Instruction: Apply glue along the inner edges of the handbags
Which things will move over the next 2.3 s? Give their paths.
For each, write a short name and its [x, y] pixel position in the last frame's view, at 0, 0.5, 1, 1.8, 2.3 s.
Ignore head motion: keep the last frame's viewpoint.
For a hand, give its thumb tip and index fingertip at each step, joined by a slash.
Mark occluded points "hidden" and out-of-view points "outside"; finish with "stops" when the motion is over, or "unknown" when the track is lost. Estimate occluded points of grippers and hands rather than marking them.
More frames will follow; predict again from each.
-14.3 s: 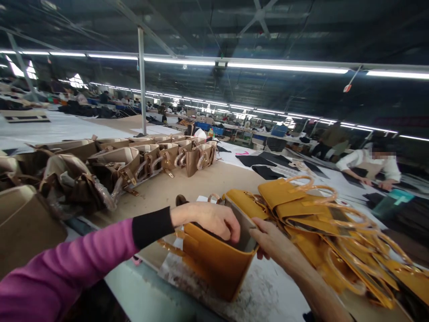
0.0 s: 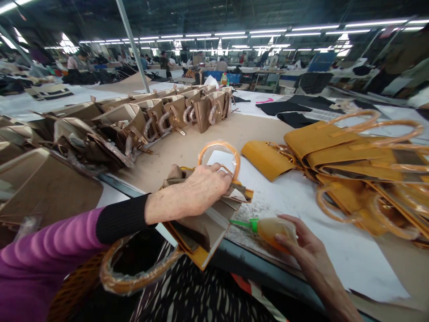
mustard yellow handbag with beige lining: [202, 219] [201, 225] [198, 231] stops
glue squeeze bottle with green nozzle: [273, 233] [273, 233] [273, 245] [266, 275] [273, 289]
left hand: [219, 188]/[220, 189] [218, 193]/[220, 194] [215, 199]/[217, 199] stops
right hand: [277, 230]/[279, 219] [277, 231]/[280, 219] [274, 242]/[275, 229] [267, 274]/[266, 254] [274, 291]/[273, 265]

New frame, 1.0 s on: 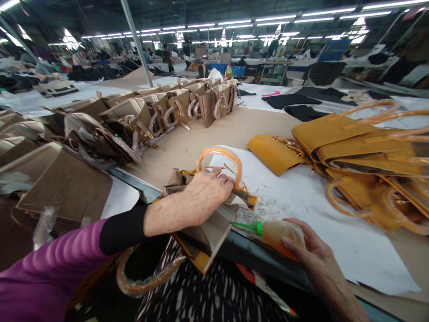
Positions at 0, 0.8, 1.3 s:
glue squeeze bottle with green nozzle: [280, 237] [274, 265] [280, 278]
right hand: [282, 234]/[282, 222] [275, 263]/[273, 246] [282, 280]/[281, 255]

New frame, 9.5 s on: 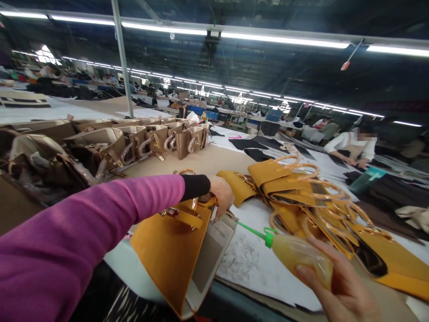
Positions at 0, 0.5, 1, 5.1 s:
glue squeeze bottle with green nozzle: [298, 257] [293, 254] [286, 268] [244, 241]
right hand: [296, 265]/[305, 241] [294, 259]/[298, 242] [301, 285]/[289, 260] [242, 241]/[248, 232]

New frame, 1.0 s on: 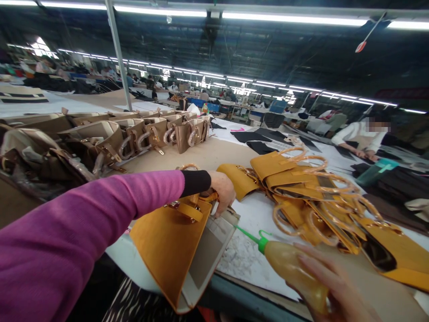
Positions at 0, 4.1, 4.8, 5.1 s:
mustard yellow handbag with beige lining: [184, 246] hidden [172, 209] [167, 215]
glue squeeze bottle with green nozzle: [292, 267] [246, 236] [240, 246] [237, 249]
right hand: [308, 285]/[295, 259] [244, 237]/[251, 227] [240, 245]/[246, 235] [238, 247]/[243, 238]

